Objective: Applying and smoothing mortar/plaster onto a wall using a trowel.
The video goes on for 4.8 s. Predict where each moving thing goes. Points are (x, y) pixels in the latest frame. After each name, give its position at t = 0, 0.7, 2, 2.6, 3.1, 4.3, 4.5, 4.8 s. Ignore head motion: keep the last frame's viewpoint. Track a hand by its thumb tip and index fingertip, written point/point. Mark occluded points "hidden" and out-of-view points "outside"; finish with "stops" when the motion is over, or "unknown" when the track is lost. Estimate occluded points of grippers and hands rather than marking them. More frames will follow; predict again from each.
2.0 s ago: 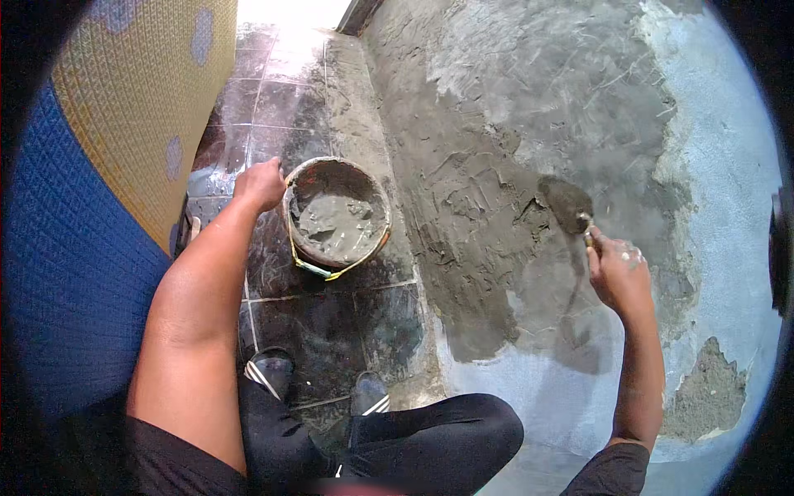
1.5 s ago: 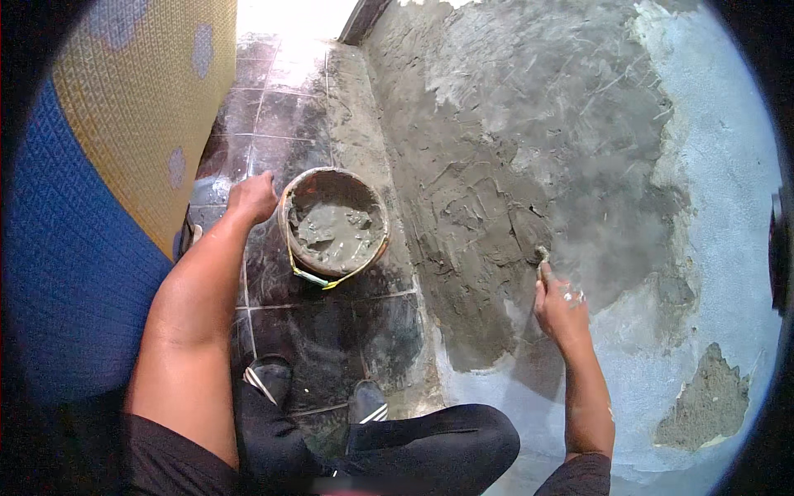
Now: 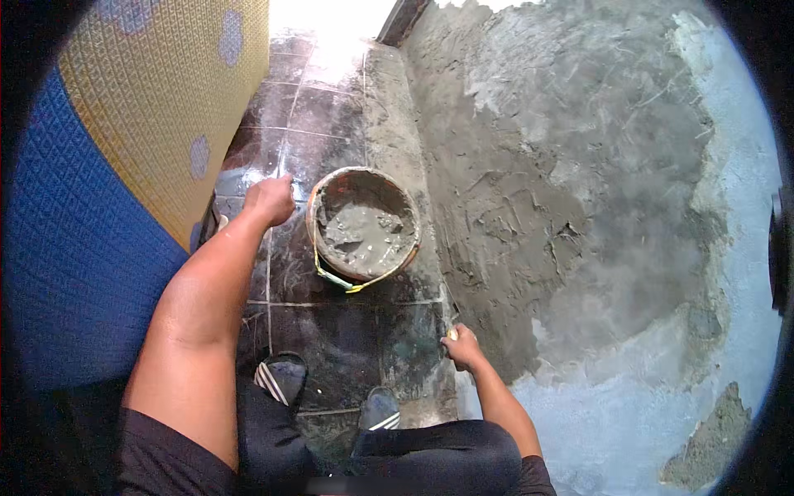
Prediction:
pointed metal trowel with wooden handle: (450, 308) (477, 298) (604, 238) (406, 242) (359, 231) (384, 239) (381, 237) (374, 230)
left hand: (285, 194)/(284, 188) (282, 203)/(281, 199) (305, 195)/(298, 189) (286, 210)/(285, 200) (266, 224)/(269, 213) (272, 221)/(274, 214) stops
right hand: (444, 340)/(453, 336) (465, 329)/(469, 325) (587, 291)/(593, 274) (444, 278)/(437, 260) (400, 258)/(389, 244) (417, 263)/(410, 255) (414, 262)/(408, 257) (401, 253)/(397, 250)

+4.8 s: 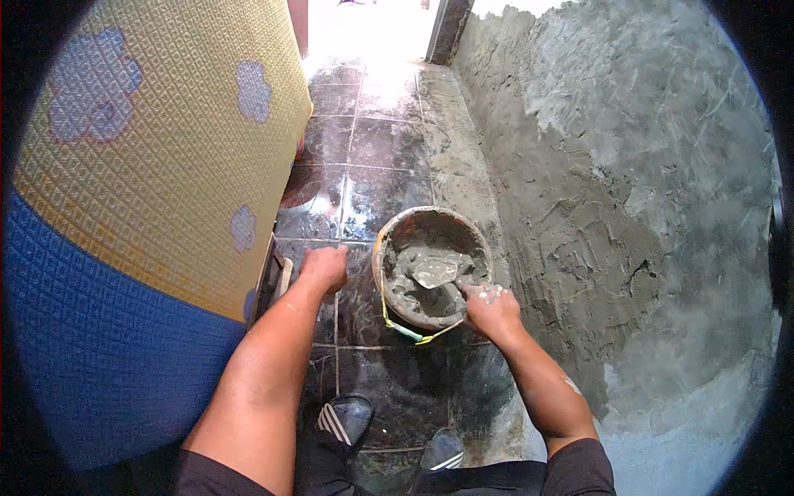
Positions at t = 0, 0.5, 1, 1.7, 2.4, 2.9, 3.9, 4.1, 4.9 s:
pointed metal trowel with wooden handle: (443, 273) (444, 276) (462, 289) (470, 291) (541, 320) (605, 320) (618, 349) (644, 361) (637, 316)
left hand: (337, 266)/(339, 257) (338, 268)/(341, 257) (343, 263)/(346, 256) (341, 263)/(344, 255) (338, 258)/(340, 251) (340, 257)/(344, 246) (352, 258)/(356, 245) stops
right hand: (472, 297)/(467, 293) (471, 318)/(467, 291) (488, 328)/(485, 298) (487, 332)/(489, 307) (526, 362)/(541, 350) (573, 359)/(585, 345) (615, 394)/(611, 383) (629, 413)/(632, 394) (626, 361)/(627, 344)

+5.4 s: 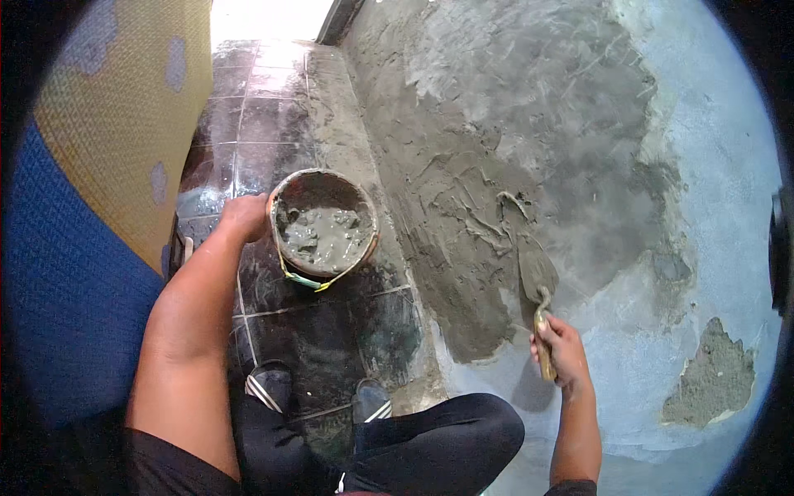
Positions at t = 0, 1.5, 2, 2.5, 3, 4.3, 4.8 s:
pointed metal trowel with wooden handle: (538, 283) (520, 235) (489, 300) (510, 219) (440, 284) (472, 269) (568, 194)
left hand: (259, 218)/(261, 205) (248, 224)/(251, 212) (251, 220)/(251, 211) (244, 224)/(245, 214) (240, 226)/(243, 216) (239, 227)/(240, 217) (258, 219)/(257, 211)
right hand: (540, 324)/(535, 317) (520, 271)/(514, 264) (497, 327)/(490, 322) (509, 255)/(504, 247) (443, 309)/(443, 304) (474, 300)/(478, 292) (568, 235)/(571, 229)

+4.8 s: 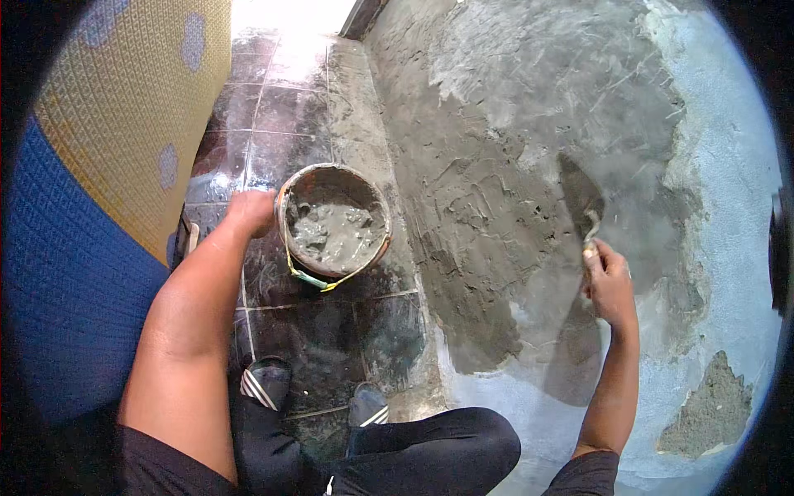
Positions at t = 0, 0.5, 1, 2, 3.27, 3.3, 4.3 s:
pointed metal trowel with wooden handle: (586, 210) (483, 275) (594, 190) (571, 185) (337, 239) (337, 240) (372, 247)
left hand: (266, 212)/(265, 204) (260, 214)/(261, 205) (278, 209)/(277, 200) (275, 211)/(276, 200) (248, 229)/(251, 225) stops
right hand: (583, 252)/(585, 246) (482, 305)/(487, 298) (592, 233)/(593, 226) (551, 252)/(567, 231) (383, 255)/(366, 243) (383, 256)/(365, 243) (389, 289)/(392, 268)

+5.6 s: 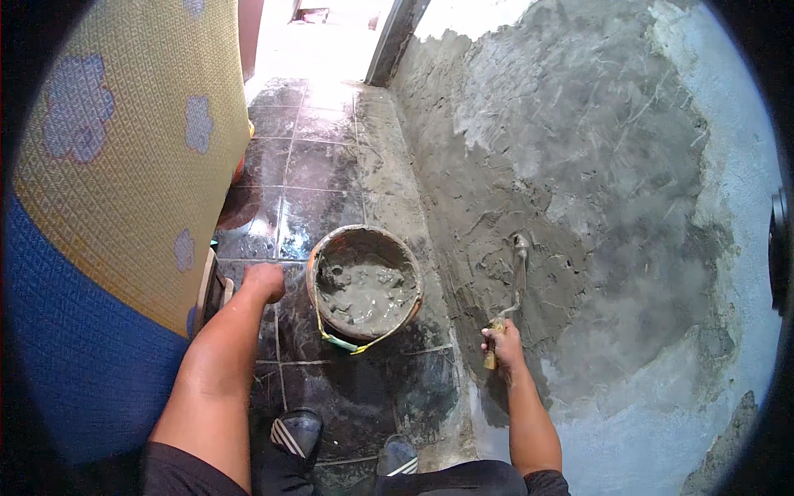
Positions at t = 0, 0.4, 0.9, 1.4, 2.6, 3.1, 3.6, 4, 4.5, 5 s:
pointed metal trowel with wooden handle: (517, 288) (497, 321) (520, 309) (595, 279) (582, 247) (491, 299) (503, 331) (517, 405) (495, 325) (545, 241)
left hand: (275, 284)/(275, 279) (275, 283)/(275, 275) (283, 286)/(284, 280) (298, 287)/(301, 276) (283, 288)/(285, 282) (280, 290)/(284, 283) (270, 291)/(271, 287) (273, 288)/(273, 285) (277, 291)/(280, 286) (283, 293)/(287, 283)
right hand: (485, 331)/(491, 325) (482, 359)/(481, 351) (533, 342)/(534, 342) (621, 303)/(625, 308) (580, 295)/(588, 289) (492, 331)/(503, 325) (490, 369)/(495, 367) (499, 441)/(505, 437) (499, 360)/(510, 354) (553, 281)/(566, 277)

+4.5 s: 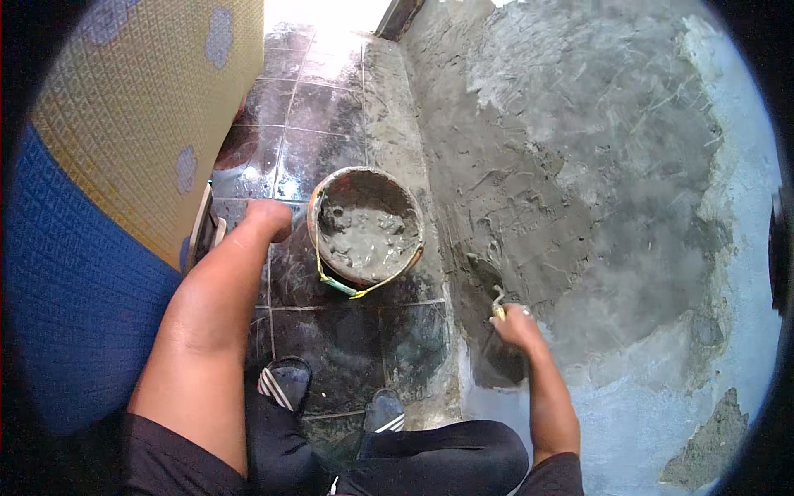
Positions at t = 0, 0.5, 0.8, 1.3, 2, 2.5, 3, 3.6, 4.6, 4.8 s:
pointed metal trowel with wooden handle: (491, 283) (551, 204) (501, 238) (511, 248) (589, 207) (509, 251) (647, 185) (473, 234) (528, 223) (451, 270)
right hand: (493, 319)/(503, 314) (556, 244)/(568, 243) (501, 278)/(511, 271) (512, 282)/(518, 278) (574, 258)/(587, 245) (505, 291)/(515, 281) (627, 240)/(633, 236) (465, 270)/(479, 259) (511, 283)/(529, 264) (455, 293)/(459, 269)

